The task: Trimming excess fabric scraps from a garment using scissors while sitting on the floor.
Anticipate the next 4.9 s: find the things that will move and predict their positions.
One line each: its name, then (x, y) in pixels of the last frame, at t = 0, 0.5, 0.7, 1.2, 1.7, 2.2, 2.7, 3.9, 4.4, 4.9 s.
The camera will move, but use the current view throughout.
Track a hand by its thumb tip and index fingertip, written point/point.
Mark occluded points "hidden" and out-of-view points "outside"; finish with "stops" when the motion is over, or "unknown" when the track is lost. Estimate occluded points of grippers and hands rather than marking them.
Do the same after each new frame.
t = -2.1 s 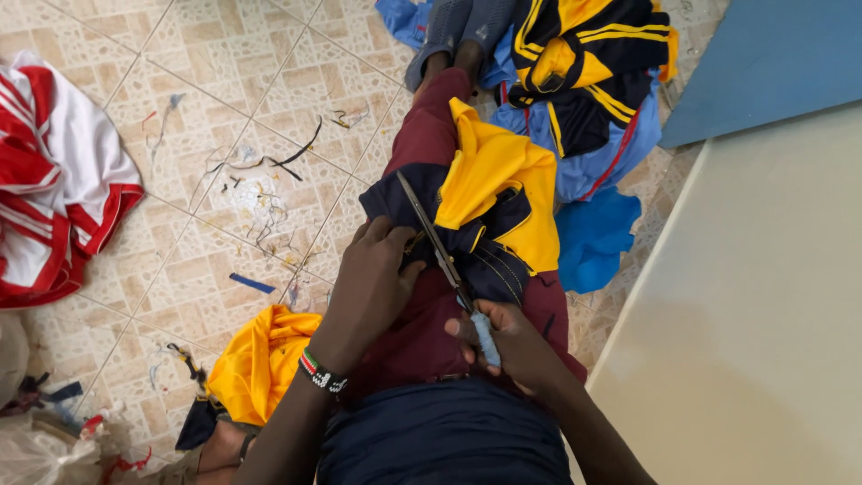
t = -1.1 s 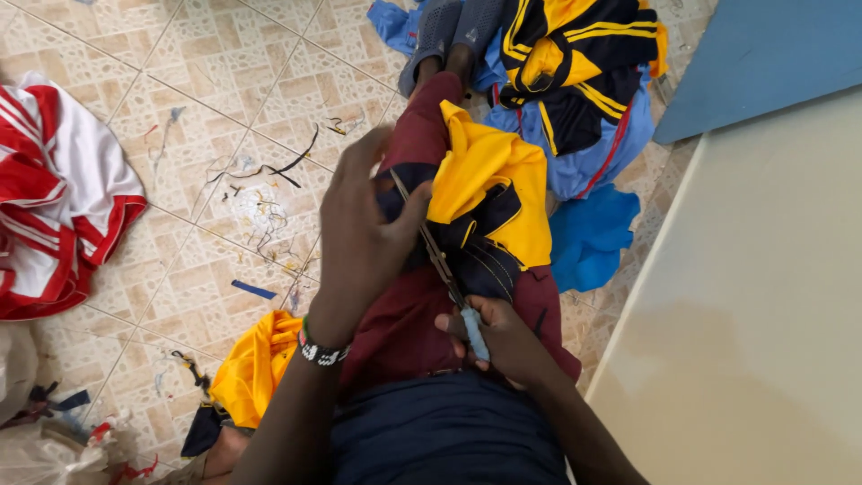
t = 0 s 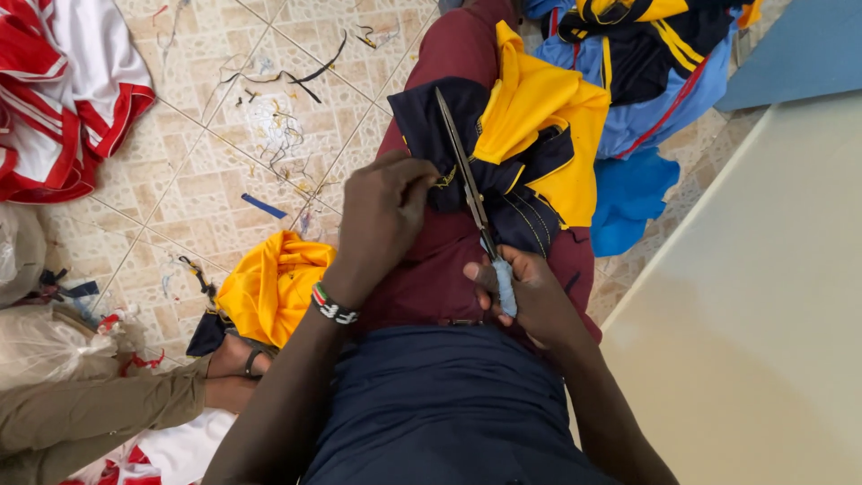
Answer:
large scissors with blue-wrapped handle: (478, 212) (482, 210) (481, 212) (519, 272) (514, 266) (523, 261) (521, 261) (523, 265) (503, 283) (509, 263)
left hand: (427, 183)/(438, 177) (447, 203)/(458, 202) (444, 191)/(449, 195) (380, 165)/(383, 158) (442, 198)/(462, 177) (429, 172)/(438, 165) (429, 195)/(449, 166) (425, 178)/(433, 178) (426, 186)/(426, 180) (431, 197)/(437, 186)
right hand: (468, 269)/(484, 279) (471, 267)/(486, 277) (473, 269)/(488, 279) (544, 351)/(539, 346) (531, 335)/(532, 337) (541, 326)/(537, 333) (544, 322)/(536, 330) (545, 322)/(534, 338) (567, 331)/(540, 349) (579, 309)/(547, 332)

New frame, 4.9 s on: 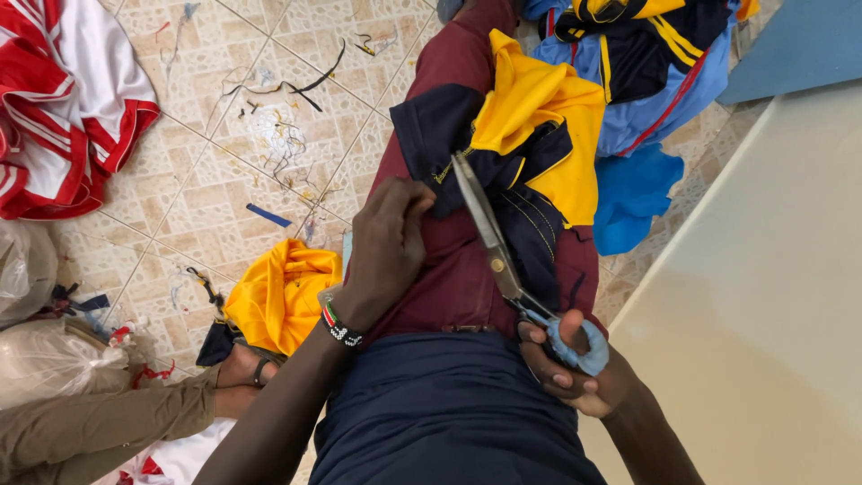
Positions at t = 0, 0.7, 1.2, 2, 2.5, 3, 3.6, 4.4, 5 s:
large scissors with blue-wrapped handle: (504, 269) (513, 271) (507, 270) (497, 279) (487, 272) (487, 273) (503, 276) (475, 249) (516, 240)
left hand: (422, 206)/(427, 195) (404, 181)/(409, 174) (410, 184)/(416, 176) (413, 182)/(420, 184) (413, 173)/(419, 176) (415, 171)/(424, 171) (421, 177)/(428, 178) (412, 177)/(420, 171) (320, 161)/(324, 161)
right hand: (576, 314)/(543, 338) (574, 317)/(539, 342) (571, 311)/(537, 340) (580, 318)/(543, 348) (563, 313)/(532, 340) (570, 312)/(531, 341) (582, 320)/(546, 350) (546, 296)/(515, 319) (528, 311)/(524, 308)

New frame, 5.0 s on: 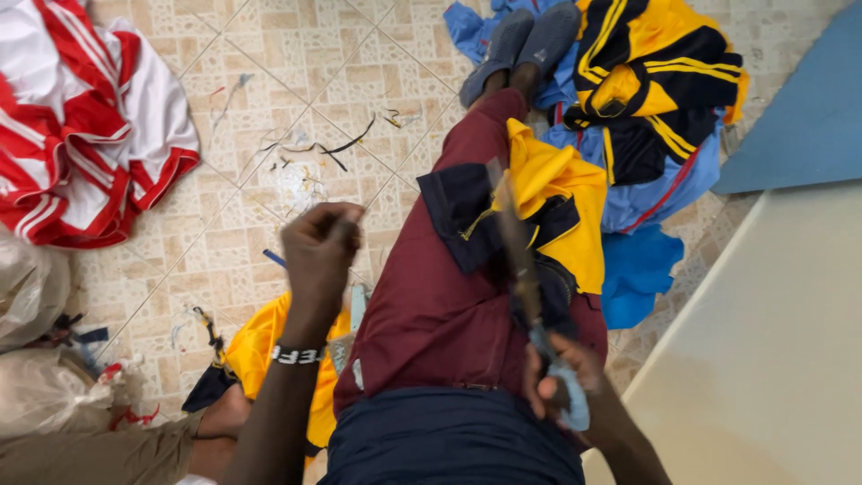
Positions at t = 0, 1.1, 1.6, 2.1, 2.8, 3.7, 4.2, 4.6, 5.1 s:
large scissors with blue-wrapped handle: (528, 299) (555, 140) (515, 143) (511, 159) (513, 157) (491, 316) (480, 314) (497, 298) (518, 147)
left hand: (358, 215)/(362, 215) (433, 202)/(440, 190) (466, 230)/(480, 203) (386, 189)/(388, 189) (442, 211)/(425, 210) (415, 213)/(417, 211) (421, 215)/(419, 214) (390, 212)/(397, 213) (384, 213)/(414, 216)
right hand: (537, 368)/(532, 366) (498, 202)/(518, 207) (477, 207)/(491, 209) (478, 206)/(493, 209) (477, 209)/(493, 212) (557, 373)/(532, 388) (527, 359)/(511, 385) (505, 366)/(509, 367) (469, 210)/(494, 210)

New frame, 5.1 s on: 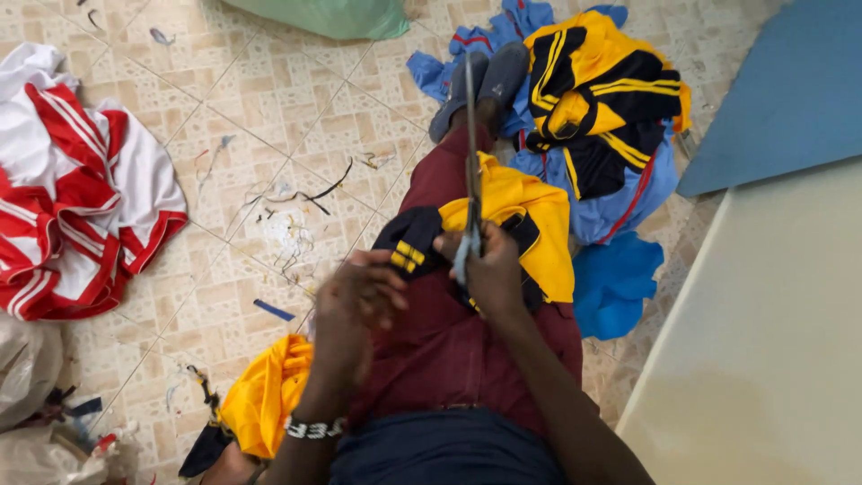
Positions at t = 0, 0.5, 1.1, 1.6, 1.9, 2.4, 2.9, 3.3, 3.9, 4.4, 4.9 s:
large scissors with blue-wrapped handle: (473, 182) (449, 260) (508, 293) (503, 309) (500, 306) (502, 318) (496, 321) (494, 321) (482, 312) (484, 311) (493, 315)
yellow and navy garment: (496, 234) (490, 236) (488, 237) (474, 233) (482, 233) (479, 235) (479, 235) (478, 237) (480, 237) stops
left hand: (356, 255)/(385, 254) (378, 235)/(395, 260) (408, 228)/(419, 217) (410, 251)/(414, 206) (431, 247)/(430, 203) (435, 266)/(438, 205) (436, 274)/(431, 216) (434, 300)/(439, 213) (439, 306)/(435, 212) (443, 306)/(447, 221) (448, 281)/(453, 231)
right hand: (437, 243)/(461, 240) (437, 330)/(444, 312) (478, 363)/(492, 354) (492, 394)/(515, 378) (485, 386)/(510, 373) (478, 393)/(515, 373) (476, 402)/(513, 382) (472, 403)/(512, 379) (458, 401)/(492, 366) (464, 404)/(496, 377) (473, 405)/(506, 383)

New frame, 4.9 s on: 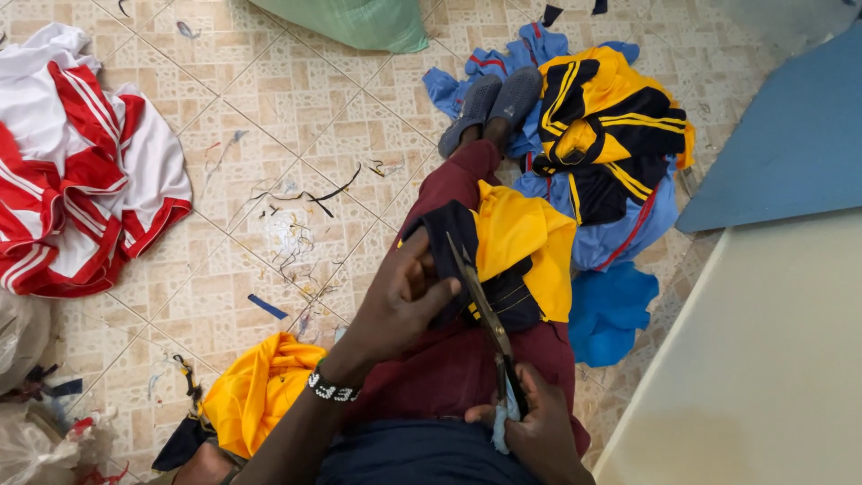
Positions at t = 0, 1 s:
left hand: (455, 291)/(464, 242) (462, 318)/(469, 241)

